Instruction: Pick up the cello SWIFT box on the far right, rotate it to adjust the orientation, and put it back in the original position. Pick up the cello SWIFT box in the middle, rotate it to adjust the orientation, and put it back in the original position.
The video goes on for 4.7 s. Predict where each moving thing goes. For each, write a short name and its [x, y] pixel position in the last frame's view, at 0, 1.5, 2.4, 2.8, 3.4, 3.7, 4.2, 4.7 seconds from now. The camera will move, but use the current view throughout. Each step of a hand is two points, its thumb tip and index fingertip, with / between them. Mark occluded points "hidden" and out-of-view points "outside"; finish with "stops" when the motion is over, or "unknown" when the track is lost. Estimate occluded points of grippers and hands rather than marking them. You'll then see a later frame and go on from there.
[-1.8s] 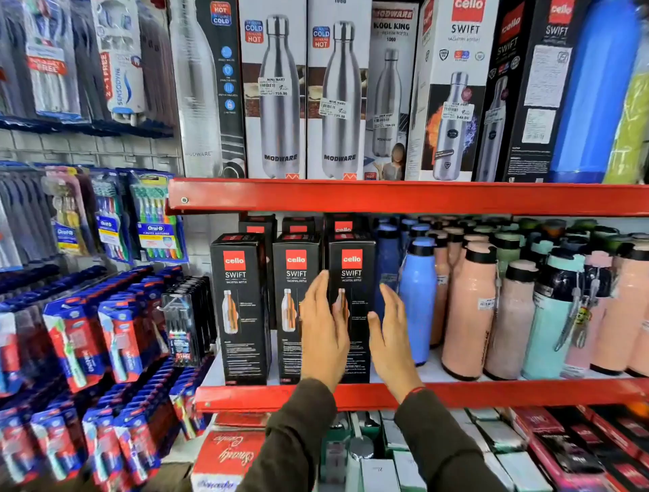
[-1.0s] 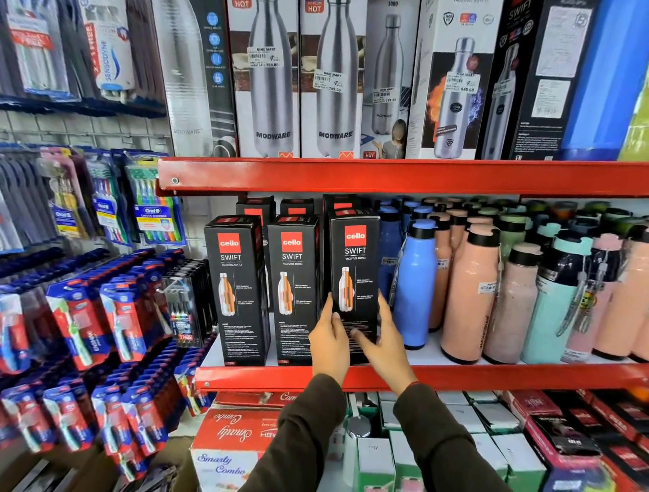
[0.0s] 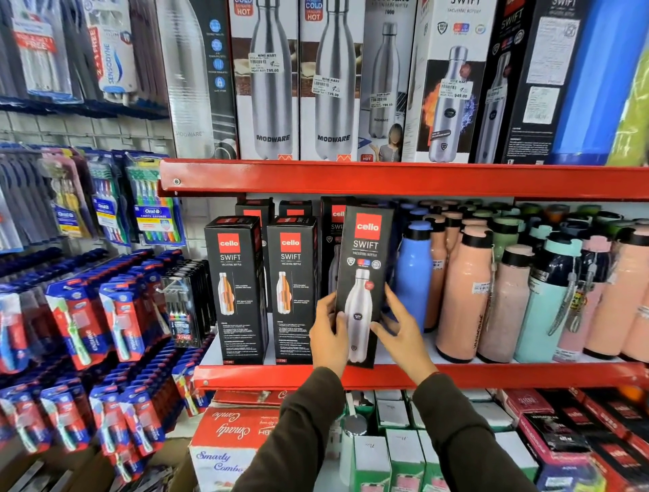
black cello SWIFT bottle box: [362, 284] [349, 289] stops
left hand: [341, 315]/[339, 295] [323, 331]/[321, 311] [277, 323]/[269, 309] [275, 322]/[267, 305] [274, 324]/[269, 310] [260, 324]/[258, 310] [268, 323]/[265, 307] [268, 322]/[268, 301]
right hand: [371, 326]/[382, 285] [368, 336]/[370, 318] [309, 340]/[316, 317] [305, 342]/[313, 314] [268, 357]/[319, 310] [275, 365]/[319, 310] [300, 343]/[310, 303] [310, 343]/[317, 305]

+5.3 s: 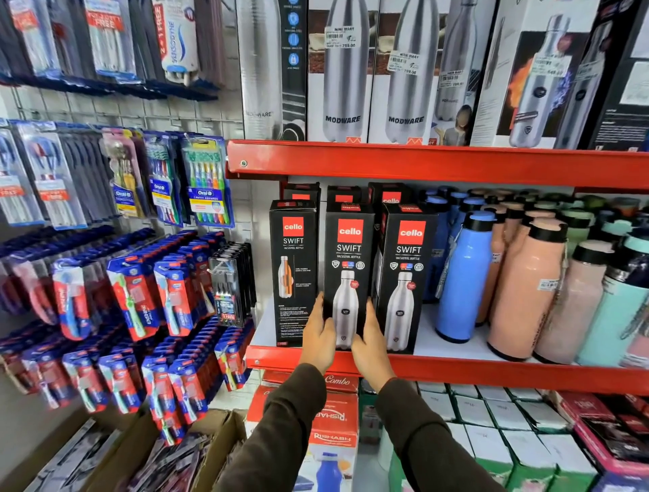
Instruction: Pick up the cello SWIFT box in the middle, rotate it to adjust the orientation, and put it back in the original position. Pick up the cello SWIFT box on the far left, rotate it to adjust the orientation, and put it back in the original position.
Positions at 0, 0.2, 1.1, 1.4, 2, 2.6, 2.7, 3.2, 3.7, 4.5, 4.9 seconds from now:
black cello SWIFT bottle box: [294, 273] [294, 273] [294, 273] [293, 274] [279, 264] [279, 275] [274, 278] [276, 267] [283, 272] stops
left hand: [328, 321]/[320, 295] [329, 319]/[320, 296] [283, 297]/[269, 279] [278, 300]/[272, 281] [263, 290]/[260, 274] [251, 302]/[251, 289] [249, 304]/[252, 292] [258, 299]/[261, 283] [264, 297]/[272, 284] [249, 290]/[264, 283] [255, 292]/[263, 290]
right hand: [355, 338]/[368, 301] [358, 340]/[368, 301] [297, 331]/[313, 300] [298, 332]/[313, 300] [262, 337]/[303, 286] [272, 337]/[314, 284] [271, 337]/[311, 283] [291, 320]/[303, 276] [299, 323]/[306, 283] [295, 331]/[307, 297] [294, 334]/[305, 297]

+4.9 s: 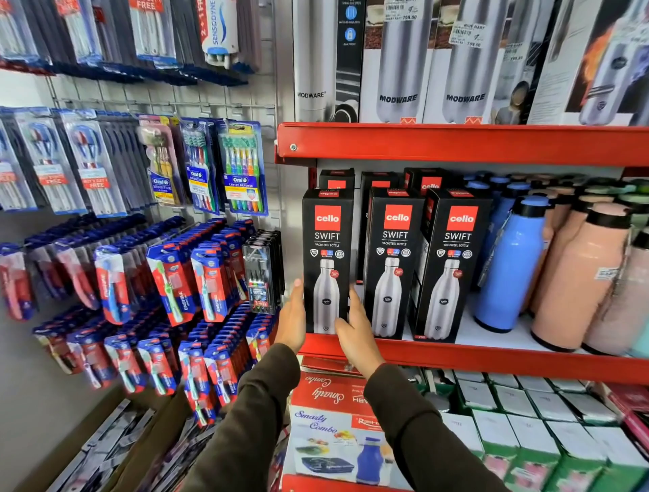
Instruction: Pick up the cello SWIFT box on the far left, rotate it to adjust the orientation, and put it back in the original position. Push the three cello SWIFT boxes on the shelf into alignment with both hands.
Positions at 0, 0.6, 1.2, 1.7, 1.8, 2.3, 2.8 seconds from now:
left hand: [302, 280]/[304, 277] [368, 300]/[361, 277] [372, 295]/[362, 279] [378, 301]/[365, 282] [380, 304]/[364, 286] [436, 306]/[431, 281] [448, 298]/[424, 290]
right hand: [338, 322]/[347, 285] [406, 304]/[413, 287] [409, 306]/[408, 292] [413, 312]/[411, 296] [414, 314]/[411, 297] [478, 305]/[476, 290] [475, 305]/[467, 292]

